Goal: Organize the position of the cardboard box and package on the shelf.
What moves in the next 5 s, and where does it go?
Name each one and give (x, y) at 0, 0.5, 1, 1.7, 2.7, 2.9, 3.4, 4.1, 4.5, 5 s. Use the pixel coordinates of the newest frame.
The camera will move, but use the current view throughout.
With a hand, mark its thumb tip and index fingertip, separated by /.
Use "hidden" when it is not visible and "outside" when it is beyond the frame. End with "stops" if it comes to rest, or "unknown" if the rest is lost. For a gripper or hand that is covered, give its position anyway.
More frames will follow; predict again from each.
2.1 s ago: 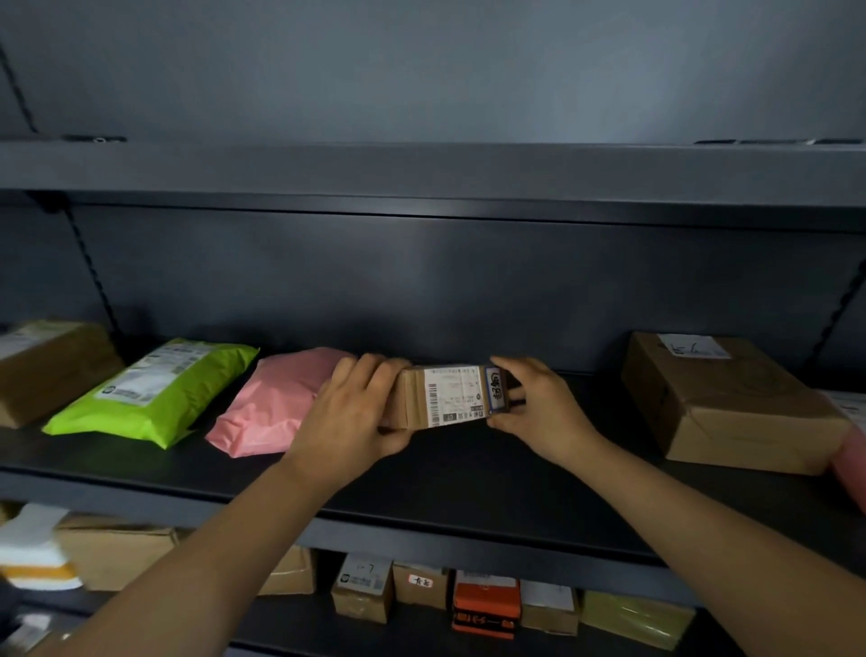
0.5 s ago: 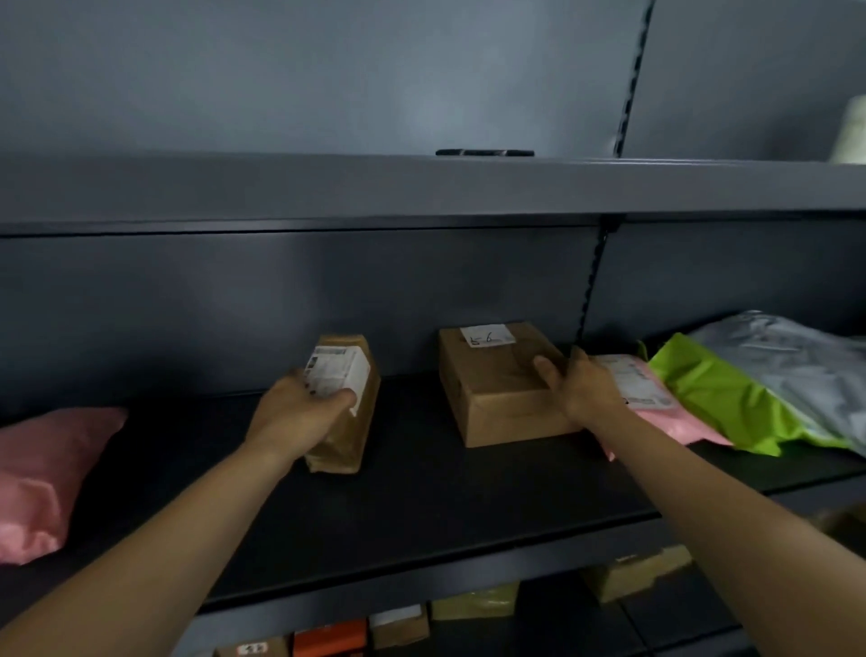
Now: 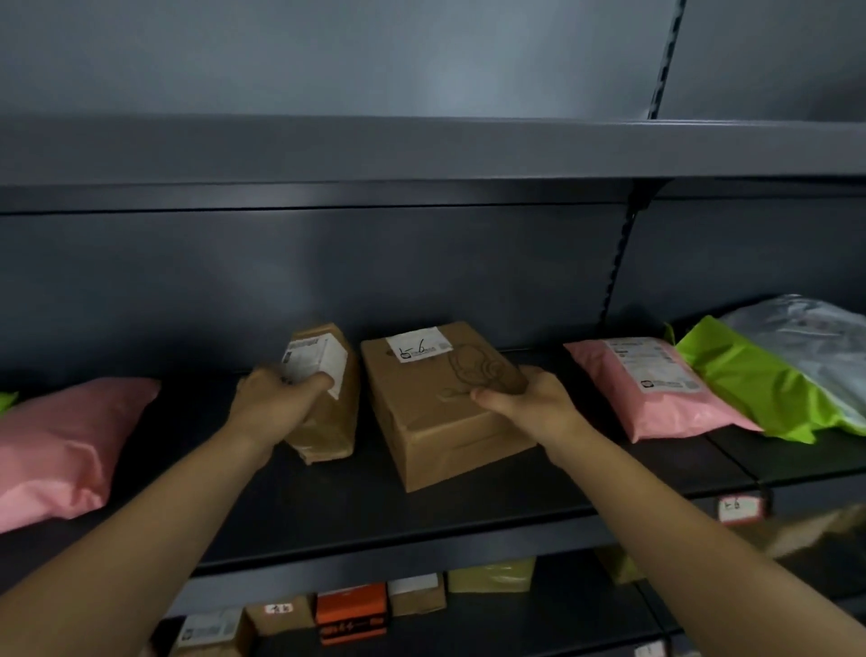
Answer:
small cardboard box with blue-edged sticker: (322, 390) (185, 380) (166, 371) (441, 340) (446, 340) (373, 311) (377, 312) (568, 331) (562, 332) (547, 327)
large flat cardboard box with handwritten label: (448, 400) (305, 425) (164, 475) (273, 436) stops
pink mailer with white label: (656, 389) (656, 389) (656, 389) (645, 386) (603, 339) (555, 342) (463, 413) (529, 398) stops
larger lime green mailer: (758, 382) (758, 382) (758, 382) (758, 382) (758, 382) (758, 382) (758, 382) (719, 393) (666, 397) (645, 391)
left hand: (332, 375)/(301, 363) (194, 363)/(163, 337) (170, 361)/(151, 323) (454, 341)/(420, 291) (460, 338)/(420, 305) (389, 309)/(333, 274) (395, 315)/(345, 278) (580, 332)/(547, 291) (574, 333)/(544, 295) (559, 329)/(530, 292)
right hand: (466, 390)/(494, 376) (336, 407)/(382, 388) (243, 438)/(304, 398) (692, 380)/(734, 381) (614, 395)/(627, 343) (556, 395)/(552, 353) (497, 402)/(499, 365) (725, 426)/(726, 390) (719, 370)/(732, 378) (670, 421)/(678, 405)

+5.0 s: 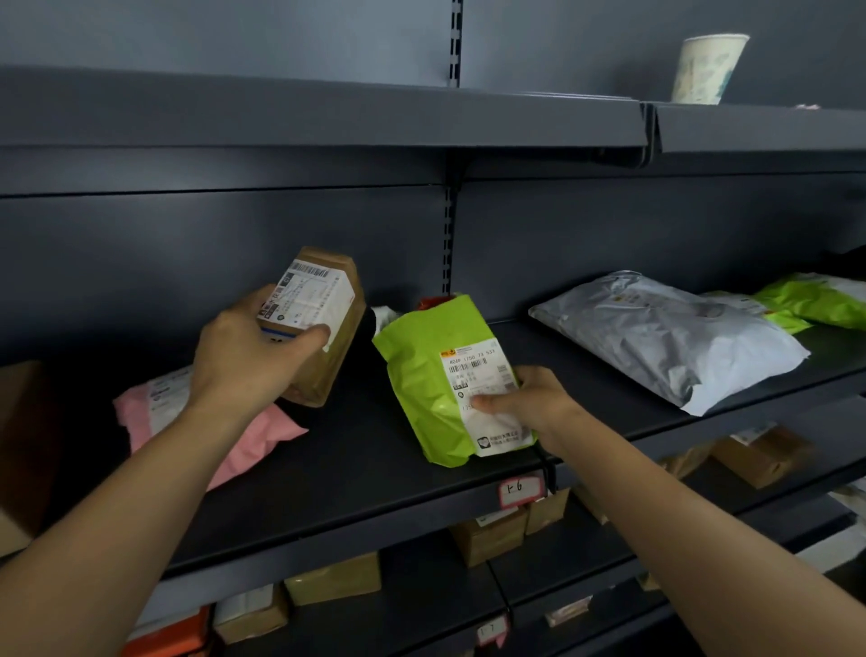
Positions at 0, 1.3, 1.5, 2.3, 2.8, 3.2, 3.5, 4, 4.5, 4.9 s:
small cardboard box with blue-edged sticker: (313, 322) (311, 284) (390, 274) (538, 291) (550, 279) (528, 273) (594, 271) (660, 264) (671, 262) (710, 261)
larger lime green mailer: (449, 379) (361, 376) (361, 376) (361, 376) (361, 376) (361, 376) (361, 376) hidden hidden hidden
large gray mailer: (673, 337) (673, 337) (697, 325) (686, 339) (636, 357) (566, 370) (593, 364) stops
small flat lime green mailer: (771, 314) (771, 314) (771, 314) (771, 314) (771, 314) (771, 314) (771, 314) (732, 312) (708, 328) (709, 332)
left hand: (320, 324)/(294, 284) (324, 287)/(302, 249) (396, 277)/(377, 242) (538, 291)/(506, 257) (550, 278)/(521, 247) (533, 274)/(500, 244) (595, 275)/(563, 239) (647, 266)/(626, 237) (659, 263)/(637, 237) (691, 264)/(665, 234)
right hand: (469, 407)/(481, 390) (469, 351)/(483, 338) (566, 333)/(580, 316) (665, 352)/(680, 337) (605, 382)/(609, 353) (607, 339)/(605, 331) (707, 327)/(723, 313) (764, 298)/(799, 294) (738, 326)/(751, 328) (769, 324)/(768, 309)

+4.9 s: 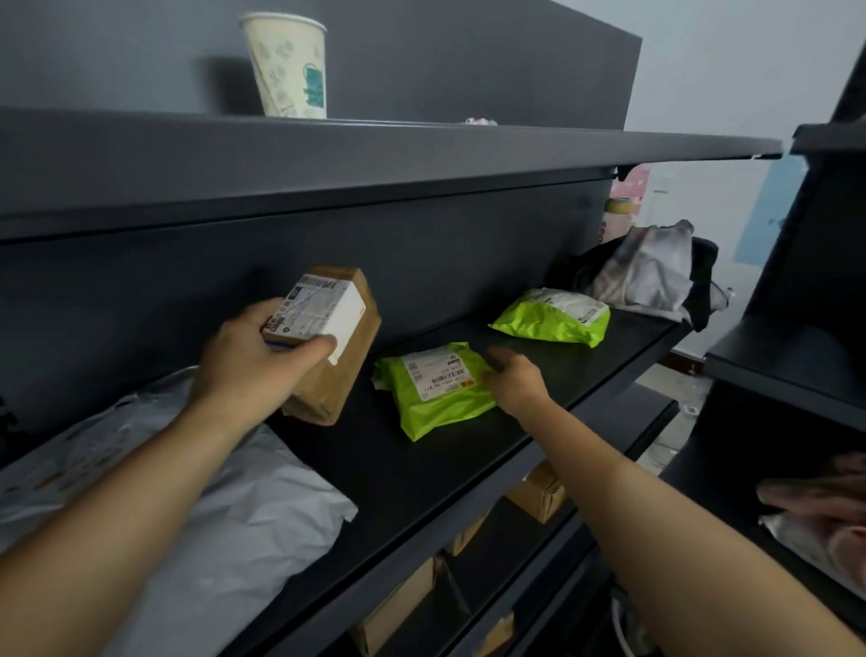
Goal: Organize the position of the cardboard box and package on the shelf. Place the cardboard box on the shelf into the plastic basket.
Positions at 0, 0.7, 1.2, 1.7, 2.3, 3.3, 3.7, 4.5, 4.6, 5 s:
small cardboard box with blue-edged sticker: (323, 341) (657, 621) outside outside outside outside outside hidden hidden hidden
small flat lime green mailer: (436, 386) (439, 387) (439, 387) (439, 387) (439, 387) (439, 387) (439, 387) (439, 387) (439, 387) (461, 378)
left hand: (330, 337)/(303, 296) (619, 604)/(633, 480) outside/(735, 637) outside outside outside (664, 621)/(671, 584) (563, 393)/(553, 359) (545, 367)/(536, 328) (473, 387)/(447, 353)
right hand: (486, 369)/(489, 347) (659, 628)/(704, 479) outside outside outside outside outside (663, 392)/(663, 361) (642, 382)/(648, 349) (587, 362)/(600, 329)

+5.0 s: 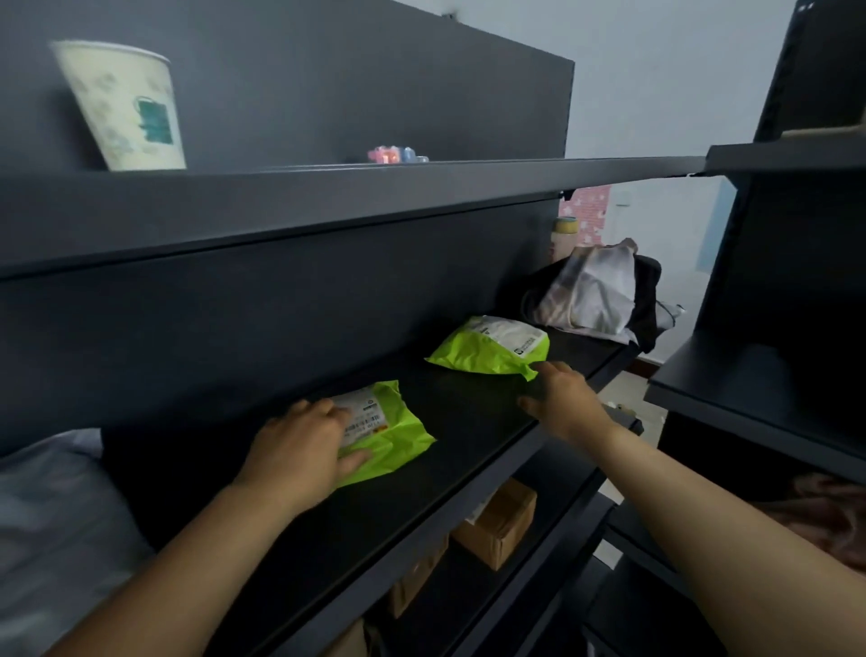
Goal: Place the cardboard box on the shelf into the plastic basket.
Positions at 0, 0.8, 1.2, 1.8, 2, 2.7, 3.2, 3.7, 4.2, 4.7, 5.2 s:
small flat lime green mailer: (369, 431) (369, 426) (357, 434) (277, 492) (276, 487) (263, 493) stops
small plump lime green mailer: (491, 347) (455, 364) (450, 371) (393, 420) (390, 419) (387, 408) stops
printed cardboard box with blue and white label: (418, 577) (418, 577) (418, 577) (418, 577) (418, 577) (418, 577) (418, 577) (413, 535) (423, 533) (425, 536) (425, 541)
left hand: (379, 442)/(357, 402) (364, 464)/(378, 420) (332, 475)/(340, 461) (245, 542)/(306, 477) (249, 547)/(295, 480) (424, 649)/(420, 621) outside/(433, 607) (418, 578)/(400, 527) (399, 610)/(408, 556) (398, 614)/(408, 562) (415, 590)/(376, 560)
right hand: (518, 400)/(533, 362) (465, 412)/(449, 388) (466, 364)/(494, 335) (450, 401)/(406, 367) (442, 401)/(406, 373) (566, 476)/(548, 442) (542, 568)/(528, 537) (491, 550)/(490, 511) (497, 539)/(493, 507) (502, 552)/(503, 519) (458, 536)/(453, 526)

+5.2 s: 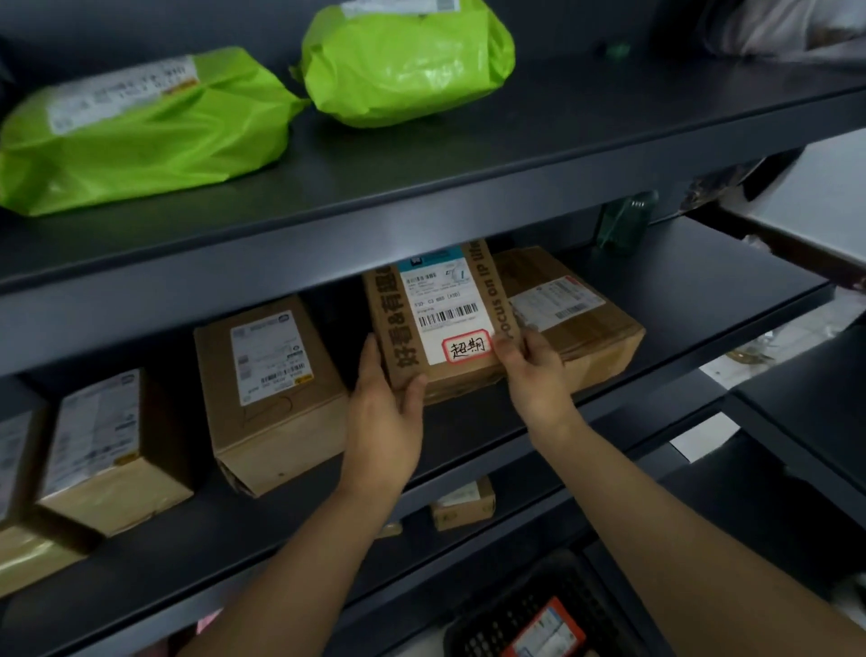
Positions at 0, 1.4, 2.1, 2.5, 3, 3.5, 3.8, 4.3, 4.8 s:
printed cardboard box with blue and white label: (441, 314) outside (548, 637) (548, 629) (538, 632) stops
left hand: (417, 373)/(375, 327) outside (501, 632)/(515, 618) (503, 636)/(519, 627) outside/(516, 641) outside outside outside outside
right hand: (496, 331)/(494, 322) outside outside outside outside outside outside outside outside

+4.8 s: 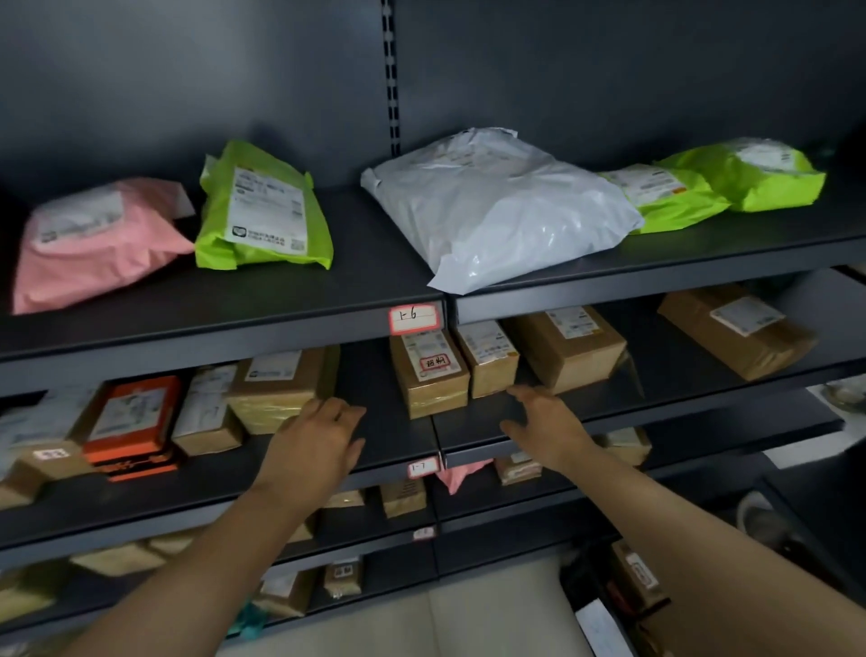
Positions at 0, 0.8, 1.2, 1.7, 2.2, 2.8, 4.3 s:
medium cardboard box with loose tape: (568, 344) (577, 343) (608, 339) (658, 328) stops
small narrow cardboard box with white label: (486, 354) (495, 353) (502, 349) (535, 352) (541, 350) (612, 343) (641, 370)
taped cardboard box with red-edged sticker: (429, 370) (429, 370) (429, 370) (429, 370) (431, 364) (479, 366) (682, 480)
left hand: (351, 457)/(354, 422) (508, 381)/(504, 340) (524, 374)/(523, 341) (545, 378)/(554, 346) (452, 392)/(438, 361) (487, 412)/(489, 375) (645, 503)/(623, 463)
right hand: (501, 421)/(508, 383) (556, 373)/(558, 335) (601, 367)/(597, 340) (629, 356)/(633, 325) (533, 379)/(533, 352) (573, 379)/(581, 352) (712, 512)/(720, 496)

